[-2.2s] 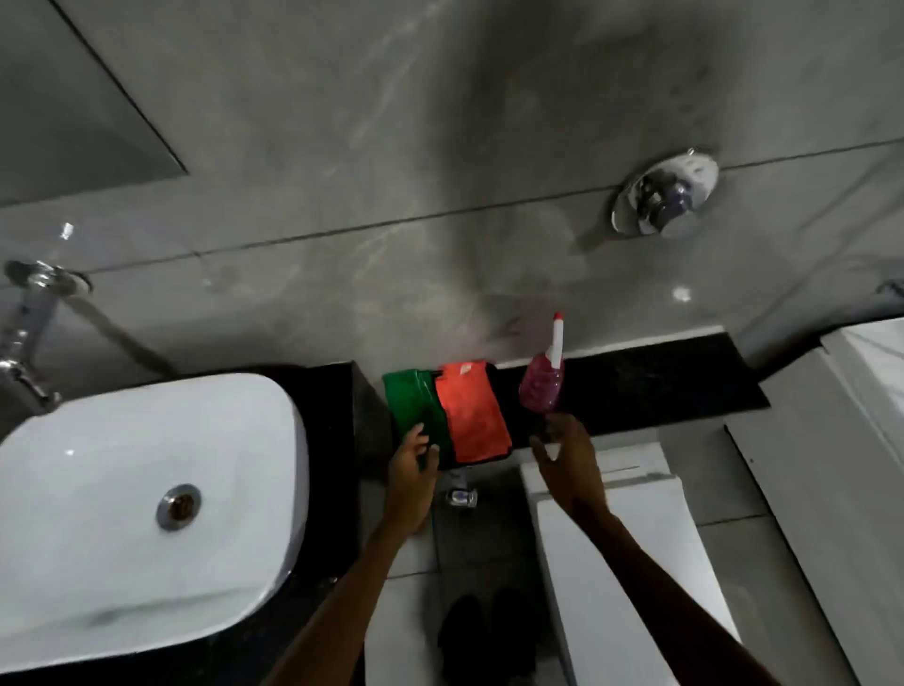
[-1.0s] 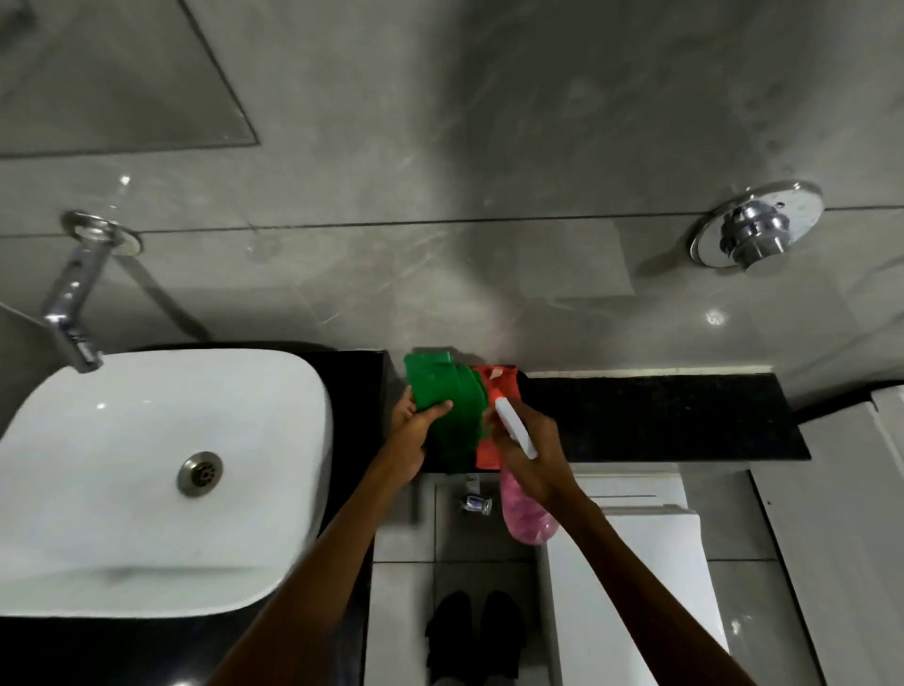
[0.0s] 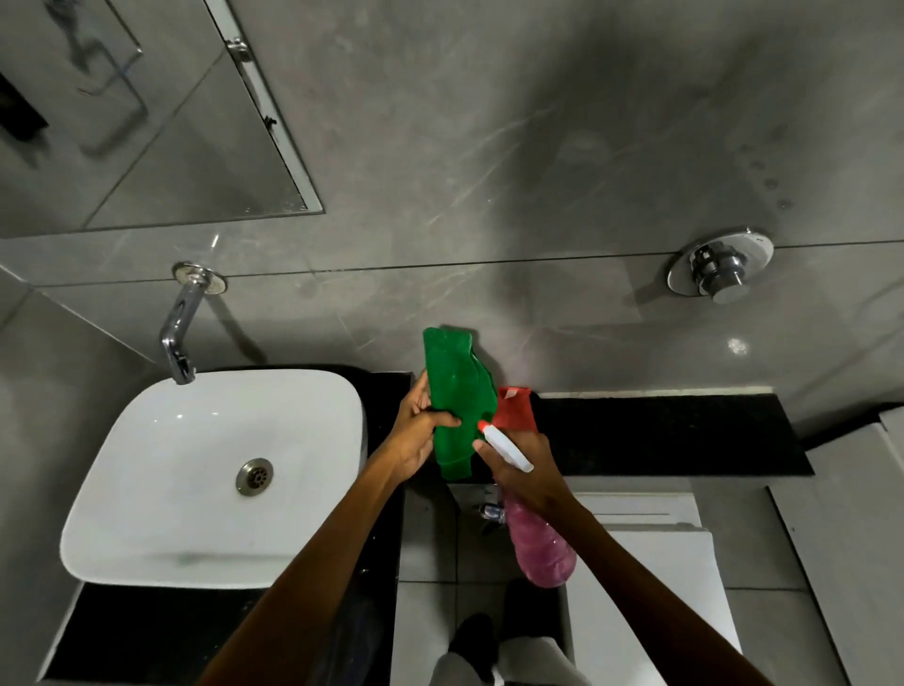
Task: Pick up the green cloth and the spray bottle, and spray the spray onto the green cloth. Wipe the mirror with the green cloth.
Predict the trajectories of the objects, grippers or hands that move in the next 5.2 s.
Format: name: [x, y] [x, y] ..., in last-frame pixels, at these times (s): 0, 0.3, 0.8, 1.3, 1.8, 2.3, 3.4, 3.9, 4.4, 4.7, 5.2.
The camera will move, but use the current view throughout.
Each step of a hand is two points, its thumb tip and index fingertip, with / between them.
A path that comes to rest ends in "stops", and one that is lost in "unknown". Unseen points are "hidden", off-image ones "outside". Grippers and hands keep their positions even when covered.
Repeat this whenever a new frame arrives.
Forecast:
green cloth: [458, 400] [482, 399] [488, 412] [377, 337] outside outside outside hidden hidden hidden outside
pink spray bottle: [533, 521] [574, 448] [590, 405] stops
left hand: [456, 430]/[450, 371] [483, 425]/[475, 375] [486, 435]/[483, 379] [334, 303]/[350, 274] outside outside outside outside outside outside outside
right hand: [480, 444]/[490, 457] [562, 415]/[570, 407] [591, 421]/[621, 408] [393, 295]/[390, 305] outside outside outside unknown

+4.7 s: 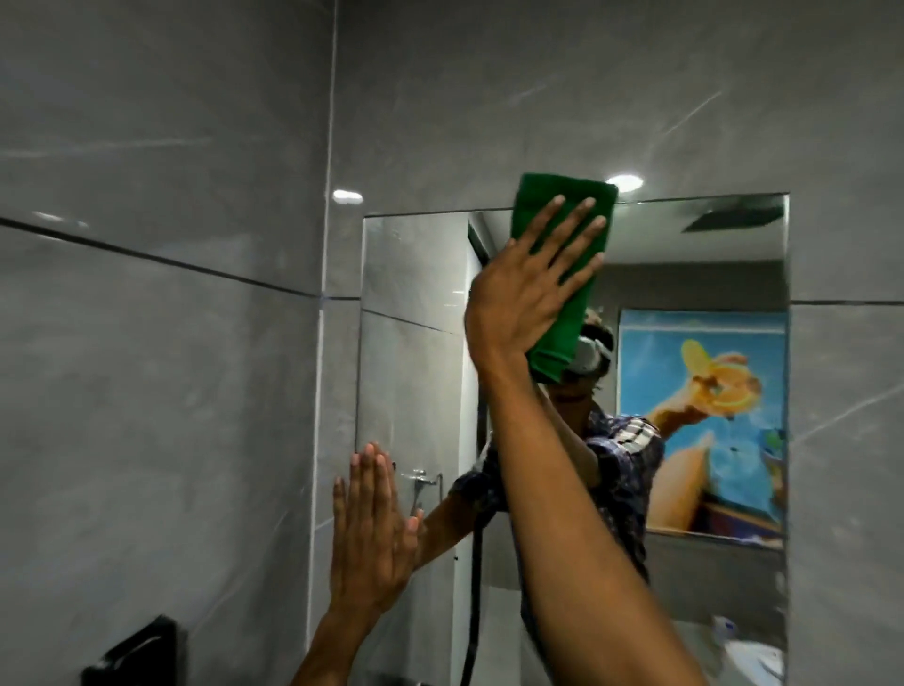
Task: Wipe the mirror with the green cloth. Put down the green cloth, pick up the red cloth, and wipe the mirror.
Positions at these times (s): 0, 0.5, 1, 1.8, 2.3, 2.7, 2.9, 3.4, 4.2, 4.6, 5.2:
green cloth: [561, 269] [466, 364] [537, 421] outside outside outside outside stops
red cloth: outside outside outside outside outside outside outside outside [715, 466] [678, 445] [469, 434]
left hand: [407, 506]/[382, 458] [401, 504]/[378, 455] [404, 502]/[381, 457] outside outside outside outside outside [702, 463]/[686, 436] [447, 501]/[431, 444] [403, 493]/[377, 441]
right hand: [512, 247]/[565, 207] [428, 381]/[421, 318] [500, 411]/[530, 362] outside outside outside outside outside [742, 478]/[752, 446] [650, 444]/[714, 406] [459, 458]/[468, 391]

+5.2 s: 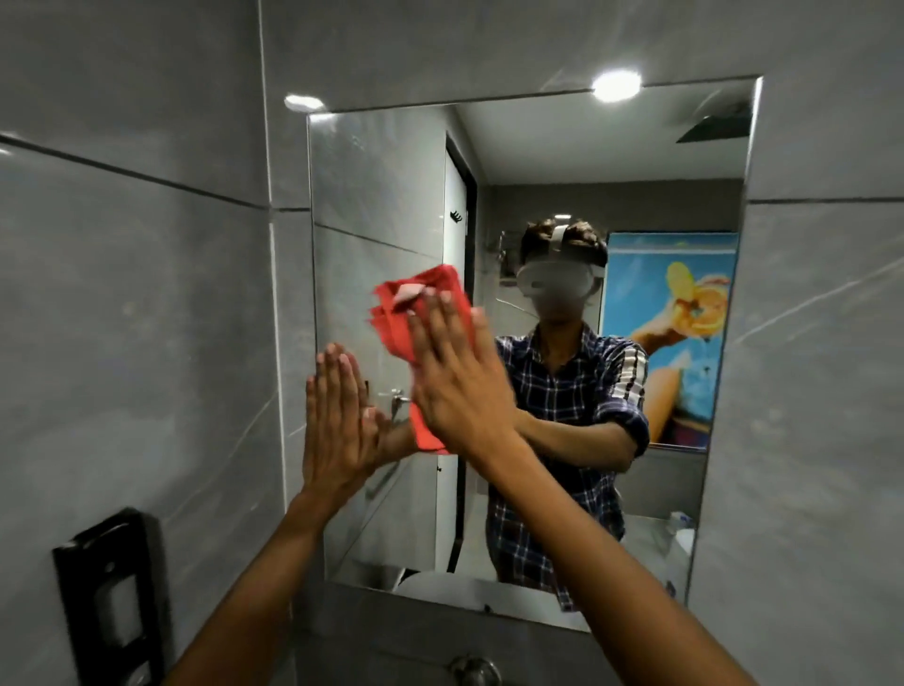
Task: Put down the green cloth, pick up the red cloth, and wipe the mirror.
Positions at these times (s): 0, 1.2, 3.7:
red cloth: [428, 347] [674, 147] outside
left hand: [367, 403]/[339, 355] [373, 404]/[345, 357] outside
right hand: [420, 369]/[426, 304] [646, 146]/[720, 103] outside

